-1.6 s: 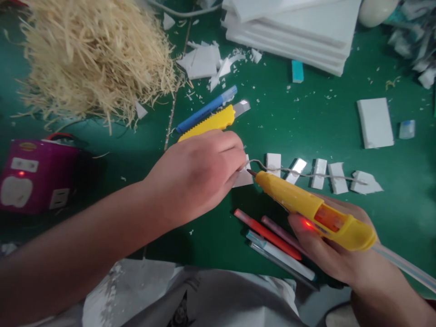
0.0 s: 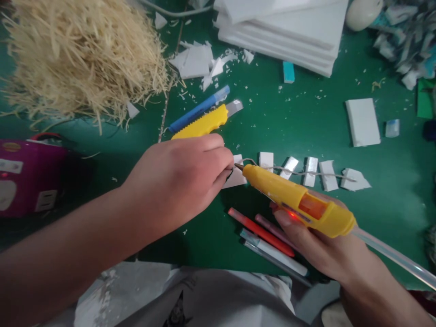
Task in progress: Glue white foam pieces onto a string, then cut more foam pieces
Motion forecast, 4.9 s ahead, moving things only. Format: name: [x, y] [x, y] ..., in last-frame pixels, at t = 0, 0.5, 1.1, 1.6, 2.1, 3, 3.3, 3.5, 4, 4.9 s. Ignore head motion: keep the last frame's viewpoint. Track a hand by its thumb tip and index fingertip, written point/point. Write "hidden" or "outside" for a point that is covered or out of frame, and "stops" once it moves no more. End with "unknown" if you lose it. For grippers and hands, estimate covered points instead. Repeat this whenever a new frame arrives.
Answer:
yellow hot glue gun: [300, 201] [302, 201] [300, 203] [304, 207] [302, 208] [309, 217] [297, 209] [321, 215] [358, 222] [352, 237]
string with white foam pieces: [290, 168] [290, 168] [290, 168] [290, 169] [289, 169] [289, 170] [289, 171] [290, 168] [282, 178] [302, 169]
left hand: [225, 164]/[217, 172] [224, 162]/[214, 172] [219, 162]/[213, 169] [219, 167]/[220, 160] [225, 178]/[222, 163] [228, 177]/[221, 170] [228, 178]/[221, 168] [228, 178]/[221, 170] [225, 176]/[218, 168] [293, 218]/[250, 251]
right hand: [270, 208]/[282, 226] [274, 203]/[291, 224] [275, 205]/[286, 222] [279, 209]/[295, 226] [272, 209]/[280, 221] [279, 212]/[296, 233] [273, 213]/[286, 225] [282, 217]/[297, 234] [311, 228]/[296, 229] [302, 225]/[295, 220]

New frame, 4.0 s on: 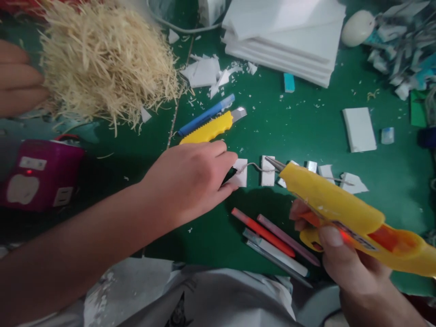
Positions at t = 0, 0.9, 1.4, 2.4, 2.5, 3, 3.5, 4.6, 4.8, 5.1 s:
yellow hot glue gun: [351, 218] [342, 228] [338, 221] [357, 221] [362, 219] outside outside outside stops
string with white foam pieces: [283, 180] [302, 171] [302, 171] [302, 171] [302, 171] [302, 171] [302, 177] [295, 175] [295, 175] [305, 177]
left hand: [229, 177]/[223, 169] [293, 215]/[254, 244] [287, 215]/[255, 239] [281, 202]/[249, 224] [282, 205]/[247, 225] [275, 200]/[232, 217] [251, 164]/[244, 158] [227, 169]/[243, 149] [224, 170]/[242, 149] [234, 169]/[258, 148]
right hand: [309, 226]/[296, 228] [301, 222]/[295, 218] [302, 219]/[299, 226] [300, 218]/[304, 231] [307, 215]/[305, 222] outside/[428, 184] [426, 171]/outside [325, 193]/[317, 175] [349, 160]/[348, 154] [374, 157]/[369, 153]

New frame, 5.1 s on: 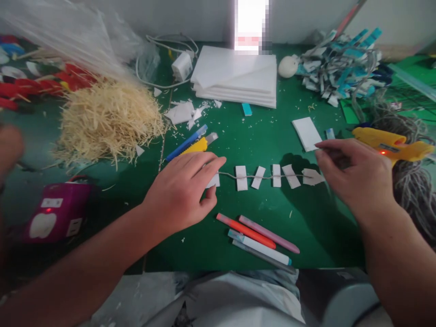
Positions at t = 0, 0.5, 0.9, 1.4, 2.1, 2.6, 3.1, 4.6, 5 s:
left hand: [208, 180]/[223, 162] [234, 187]/[243, 165] [233, 186]/[243, 164] [231, 185]/[241, 166] [226, 183]/[237, 165] [224, 183]/[237, 165] [223, 183]/[236, 166] [227, 185]/[235, 171] [226, 183]/[234, 164]
right hand: [314, 153]/[312, 151] [298, 176]/[286, 159] [295, 181]/[281, 160] [316, 170]/[317, 149] [291, 177]/[284, 161] [309, 175]/[293, 178] [308, 174]/[298, 177] [296, 178]/[288, 148] [298, 178]/[298, 141]

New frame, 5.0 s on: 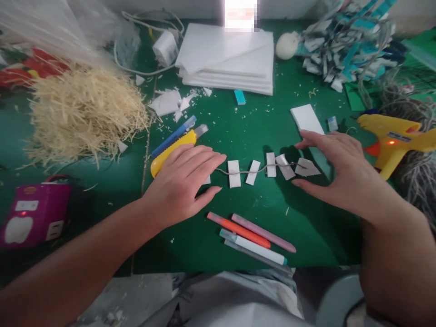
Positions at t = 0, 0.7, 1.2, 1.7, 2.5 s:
left hand: [216, 180]/[225, 159] [205, 170]/[209, 140] [206, 178]/[220, 154] [196, 168]/[174, 188] [163, 141]/[178, 136]
right hand: [296, 173]/[296, 131] [325, 161]/[314, 130] [329, 148]/[325, 127] [342, 146]/[330, 140] [337, 143]/[327, 145]

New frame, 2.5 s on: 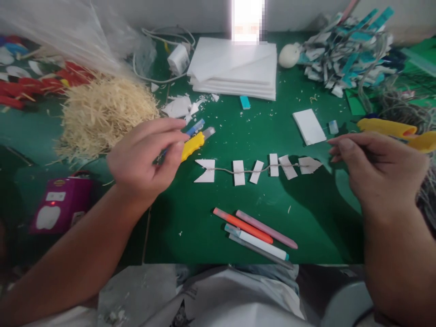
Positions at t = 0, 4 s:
left hand: [178, 141]/[190, 136] [401, 43]/[398, 42]
right hand: [334, 145]/[326, 146] [398, 174]/[406, 161]

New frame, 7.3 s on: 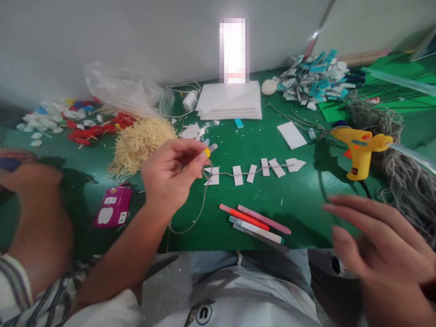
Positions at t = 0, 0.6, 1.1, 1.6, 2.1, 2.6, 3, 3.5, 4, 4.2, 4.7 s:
yellow utility knife: [207, 152] [207, 152] [207, 152] [207, 152] [207, 152] [207, 152] [200, 159] [195, 144] [204, 149] [210, 151] [227, 177]
loose length of grey string: [198, 216] [200, 183] [179, 234] [215, 210] [242, 198] [222, 207] [214, 196] [220, 189] [222, 186] [222, 186] [257, 167]
left hand: [205, 155]/[202, 149] [149, 153]/[146, 139] unknown

